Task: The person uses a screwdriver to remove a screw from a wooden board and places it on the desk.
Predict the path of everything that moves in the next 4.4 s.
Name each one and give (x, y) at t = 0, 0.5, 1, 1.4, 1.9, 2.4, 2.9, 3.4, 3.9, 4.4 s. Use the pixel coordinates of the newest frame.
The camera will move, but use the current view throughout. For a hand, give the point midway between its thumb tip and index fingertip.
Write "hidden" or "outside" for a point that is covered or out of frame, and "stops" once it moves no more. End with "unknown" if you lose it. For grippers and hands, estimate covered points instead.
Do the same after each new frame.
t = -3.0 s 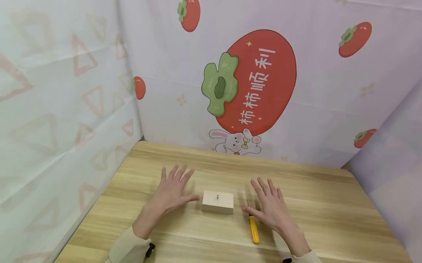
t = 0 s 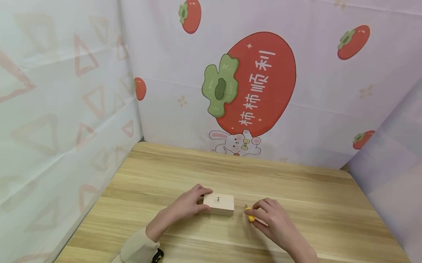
yellow-handled screwdriver: (250, 215) (246, 201) (230, 187) (225, 185) (222, 184) (222, 184) (219, 185) (221, 185) stops
right hand: (247, 219) (245, 201) (232, 186) (227, 183) (223, 182) (222, 182) (216, 182) (220, 184) (218, 182) (221, 181)

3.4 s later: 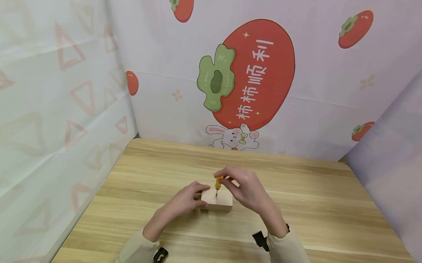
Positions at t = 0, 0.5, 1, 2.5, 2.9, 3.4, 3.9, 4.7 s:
right hand: (217, 182) (215, 180) (219, 178) (220, 178) (216, 181) (208, 183) (213, 185) (216, 179)

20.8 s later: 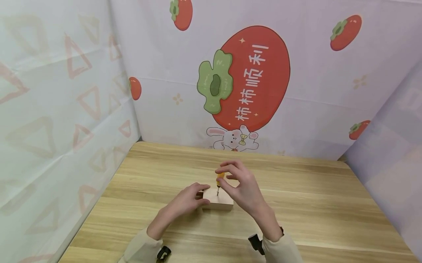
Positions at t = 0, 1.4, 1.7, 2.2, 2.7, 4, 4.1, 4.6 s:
yellow-handled screwdriver: (220, 181) (220, 180) (222, 181) (224, 181) (244, 179) (251, 206) stops
right hand: (217, 178) (219, 175) (220, 178) (225, 177) (244, 179) (252, 223) stops

